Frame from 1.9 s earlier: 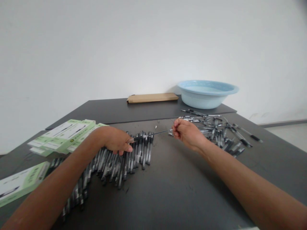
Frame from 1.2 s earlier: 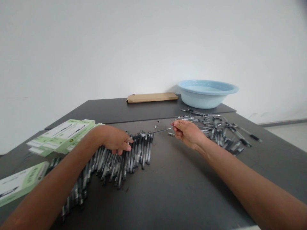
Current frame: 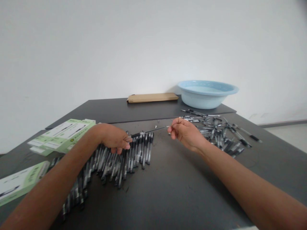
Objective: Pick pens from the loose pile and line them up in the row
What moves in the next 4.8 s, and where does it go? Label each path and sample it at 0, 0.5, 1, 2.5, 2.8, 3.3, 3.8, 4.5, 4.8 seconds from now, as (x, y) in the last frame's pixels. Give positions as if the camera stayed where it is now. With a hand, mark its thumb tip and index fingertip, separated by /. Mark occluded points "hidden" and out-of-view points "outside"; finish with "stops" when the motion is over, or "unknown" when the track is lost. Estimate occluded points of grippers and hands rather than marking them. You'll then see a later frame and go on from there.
clear gel pen with black grip: (134, 135) (134, 137) (136, 139) (140, 144) stops
thin ink refill: (155, 130) (155, 132) (155, 134) (151, 142) (151, 142) (151, 139) (150, 139) hidden hidden
left hand: (130, 147)/(131, 144) (130, 148)/(131, 147) (132, 150)/(132, 150) (135, 154)/(127, 160) stops
right hand: (172, 126)/(174, 126) (169, 126)/(172, 131) (167, 131)/(170, 134) (160, 141)/(161, 144) (160, 141)/(161, 146) (165, 142)/(163, 138) (162, 137)/(163, 138) (160, 139)/(161, 139) (160, 139)/(160, 139)

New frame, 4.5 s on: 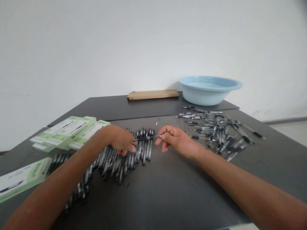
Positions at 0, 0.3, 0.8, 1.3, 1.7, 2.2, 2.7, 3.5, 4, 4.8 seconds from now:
clear gel pen with black grip: (140, 139) (140, 140) (140, 141) (140, 143) (141, 144) (141, 145) (141, 145) stops
silver pen tip cone: (159, 136) (159, 136) (158, 139) (156, 140) (155, 141) (155, 142) (155, 144) stops
left hand: (135, 152)/(128, 157) (135, 151)/(127, 157) (136, 153)/(126, 157) (136, 153)/(127, 158) (136, 154)/(127, 159) (135, 154)/(129, 159) (134, 155)/(129, 159) (135, 156)/(131, 158) (135, 155)/(131, 158) (135, 155)/(134, 155)
right hand: (160, 135)/(160, 136) (160, 136)/(160, 136) (157, 139)/(158, 138) (157, 141)/(157, 138) (157, 143)/(157, 142) (158, 145)/(158, 144) (157, 147)/(158, 146) (157, 147)/(158, 146) (157, 150)/(154, 140) (157, 150)/(156, 144)

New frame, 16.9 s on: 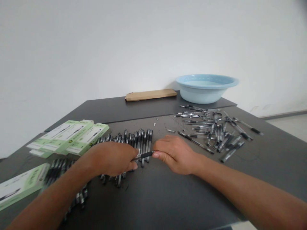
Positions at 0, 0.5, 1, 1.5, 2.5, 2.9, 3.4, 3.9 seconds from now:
clear gel pen with black grip: (141, 157) (141, 157) (141, 156) (142, 154) (152, 137) (162, 139) (153, 144) (151, 146)
left hand: (134, 165)/(135, 162) (133, 164)/(136, 161) (133, 165)/(136, 160) (134, 163)/(135, 160) (136, 163)/(137, 148) (142, 175)/(142, 163) (145, 178)/(142, 169) (146, 178)/(143, 171)
right hand: (154, 156)/(159, 158) (154, 161)/(158, 160) (153, 159)/(159, 159) (155, 154)/(155, 153) (166, 126)/(165, 128) (168, 121)/(170, 127) (162, 130)/(160, 128) (154, 152)/(150, 148)

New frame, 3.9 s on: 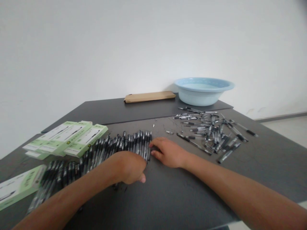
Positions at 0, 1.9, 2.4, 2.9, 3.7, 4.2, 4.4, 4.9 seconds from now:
clear gel pen with black grip: (150, 148) (147, 147) (142, 142) (144, 147) (147, 152) (147, 154) (147, 153) (141, 141)
silver pen tip cone: hidden (165, 142) (156, 138) (158, 143) (161, 150) (162, 153) (161, 152) (154, 139)
clear pen cap with black clip: hidden hidden hidden hidden (182, 115) (177, 119) (180, 121) (166, 127)
left hand: (144, 179)/(141, 172) (146, 160)/(150, 151) (137, 153)/(138, 134) (137, 157)/(140, 138) (138, 163)/(144, 146) (138, 165)/(142, 154) (138, 164)/(143, 153) (134, 152)/(138, 139)
right hand: (153, 153)/(149, 149) (146, 154)/(145, 148) (180, 116)/(178, 114) (187, 119)/(185, 118) (182, 114)/(178, 110) (176, 122)/(176, 119) (180, 120)/(181, 118) (168, 127)/(169, 125)

